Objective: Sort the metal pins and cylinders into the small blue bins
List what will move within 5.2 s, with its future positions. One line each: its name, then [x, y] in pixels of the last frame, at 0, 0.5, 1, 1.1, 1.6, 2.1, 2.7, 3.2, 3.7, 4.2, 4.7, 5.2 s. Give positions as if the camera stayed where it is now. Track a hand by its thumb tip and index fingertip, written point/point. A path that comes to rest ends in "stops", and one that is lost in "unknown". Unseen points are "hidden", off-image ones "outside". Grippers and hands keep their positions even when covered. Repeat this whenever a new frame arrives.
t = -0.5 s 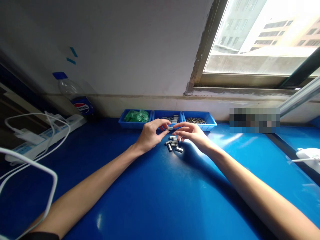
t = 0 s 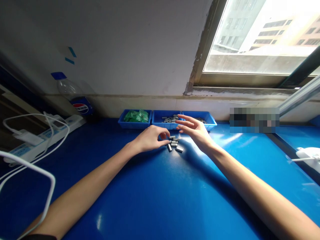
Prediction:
small metal cylinder: hidden [167, 140] [170, 129] [171, 130] hidden hidden hidden hidden hidden hidden hidden hidden
small metal cylinder: [170, 147] [170, 147] [170, 147] [170, 147] [170, 147] [168, 148] [170, 131] hidden hidden hidden hidden hidden
small metal cylinder: [172, 137] [172, 137] [172, 137] [172, 137] [172, 137] [172, 137] [172, 137] [172, 138] [171, 136] [169, 134] [170, 129] [179, 127]
left hand: [170, 141]/[170, 138] [166, 141]/[168, 140] [169, 130]/[169, 128] [169, 131]/[170, 129] [169, 137]/[171, 136] [167, 148]/[167, 149] [167, 132]/[168, 130] [171, 140]/[176, 139] [167, 139]/[168, 137] [170, 136]/[172, 132] [172, 128]/[169, 125] [172, 134]/[171, 136]
right hand: [179, 126]/[178, 117] [182, 126]/[181, 122] [174, 134]/[170, 127] [174, 133]/[170, 128] [177, 127]/[176, 122] [181, 125]/[179, 120] [174, 135]/[170, 129] [182, 124]/[181, 115] [182, 126]/[181, 121] [181, 128]/[179, 124] [174, 133]/[171, 130] [181, 125]/[179, 123]

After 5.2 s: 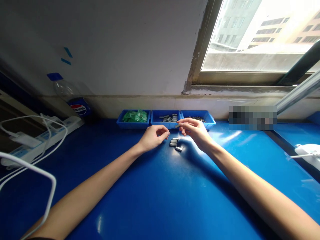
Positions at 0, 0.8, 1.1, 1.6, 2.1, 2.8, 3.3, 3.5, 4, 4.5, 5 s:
small metal cylinder: [175, 139] [166, 136] [168, 131] [172, 133] hidden hidden hidden hidden hidden hidden hidden
small metal cylinder: [173, 145] [173, 145] [173, 145] [173, 145] [173, 144] [173, 138] [171, 127] [170, 129] [172, 129] hidden hidden
left hand: [171, 133]/[170, 136] [165, 136]/[169, 136] [169, 130]/[168, 121] [171, 130]/[168, 119] [174, 147]/[179, 146] [173, 139]/[173, 138] [171, 125]/[168, 128] [170, 124]/[167, 131] [171, 131]/[168, 136] [170, 141]/[169, 140] [173, 143]/[171, 141]
right hand: [179, 124]/[177, 123] [181, 124]/[180, 119] [179, 128]/[177, 125] [173, 133]/[170, 130] [182, 123]/[180, 115] [179, 128]/[177, 124] [176, 130]/[174, 125] [172, 135]/[170, 128] [174, 128]/[173, 126] [178, 127]/[176, 121] [178, 131]/[175, 129]

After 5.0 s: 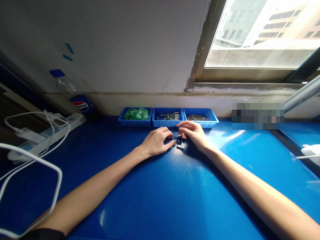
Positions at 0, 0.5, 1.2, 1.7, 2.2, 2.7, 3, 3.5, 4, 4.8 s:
small metal cylinder: [175, 142] [172, 138] [173, 134] hidden hidden hidden hidden hidden hidden hidden
small metal cylinder: [180, 147] [180, 147] [180, 147] [180, 146] [177, 136] [174, 134] [175, 133] hidden hidden hidden
left hand: [174, 142]/[173, 139] [171, 140]/[170, 140] [173, 135]/[170, 132] [177, 145]/[182, 143] [175, 138]/[177, 134] [173, 135]/[171, 127] [172, 132]/[171, 128] [167, 127]/[163, 134] [166, 127]/[159, 134] [169, 129]/[163, 136]
right hand: [179, 130]/[177, 127] [178, 133]/[175, 131] [174, 137]/[171, 132] [181, 129]/[180, 114] [182, 128]/[179, 122] [174, 137]/[172, 132] [177, 133]/[175, 129] [183, 124]/[187, 134] [180, 127]/[193, 134] [179, 128]/[190, 135]

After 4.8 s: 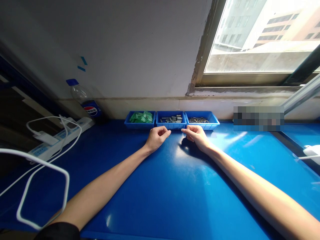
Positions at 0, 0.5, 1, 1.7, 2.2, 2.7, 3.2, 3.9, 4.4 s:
heap of metal cylinders: [172, 119] [172, 119] [172, 119] [173, 121] [175, 124] [175, 128] [174, 129] [178, 135] [175, 144]
left hand: [172, 131]/[166, 138] [172, 132]/[167, 138] [173, 135]/[173, 137] [164, 128]/[167, 131] [178, 140]/[177, 136] [180, 141]/[183, 135] [180, 141]/[182, 137] [178, 141]/[177, 138] [178, 139]/[177, 129]
right hand: [181, 129]/[192, 136] [180, 131]/[190, 137] [179, 132]/[189, 138] [185, 126]/[188, 127] [183, 127]/[187, 128] [182, 128]/[189, 130] [183, 128]/[190, 130] [182, 129]/[190, 131] [182, 133]/[187, 134]

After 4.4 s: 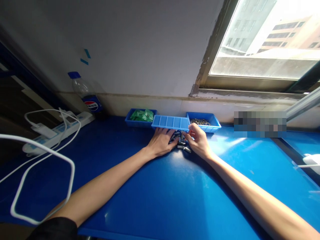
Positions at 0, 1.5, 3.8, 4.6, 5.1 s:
small blue plastic bin: [141, 119] [141, 119] [158, 124] [142, 116] [133, 113]
bunch of small green plastic bags: [142, 115] [142, 115] [169, 135] [146, 142] [146, 142]
left hand: [178, 140]/[178, 130] [182, 143]/[183, 134] [160, 137]/[153, 113] [148, 126]/[131, 108] [132, 117]/[111, 105]
right hand: [183, 134]/[188, 135] [185, 125]/[181, 124] [180, 128]/[186, 139] [160, 139]/[158, 134] [142, 125]/[144, 126]

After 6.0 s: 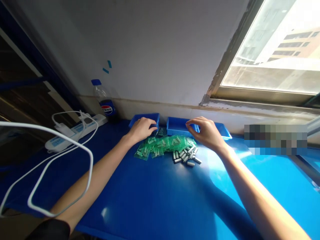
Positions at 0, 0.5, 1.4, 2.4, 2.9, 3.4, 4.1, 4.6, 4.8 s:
small blue plastic bin: [145, 122] [141, 118] [157, 124] [147, 121] stops
small blue plastic bin: [221, 131] [221, 131] hidden [177, 122] [182, 130] [185, 127] [185, 112] [216, 122] [214, 128]
heap of thin metal pins: [209, 131] [209, 131] hidden hidden hidden hidden [190, 147] stops
left hand: [158, 127]/[158, 126] [147, 119]/[147, 119] [168, 120]/[167, 119] [177, 131]/[173, 101] [183, 137]/[184, 107] [187, 132]/[186, 103] [187, 114]/[173, 88] [187, 117]/[190, 114] [196, 118]/[198, 120]
right hand: [188, 125]/[184, 125] [157, 133]/[158, 132] unknown

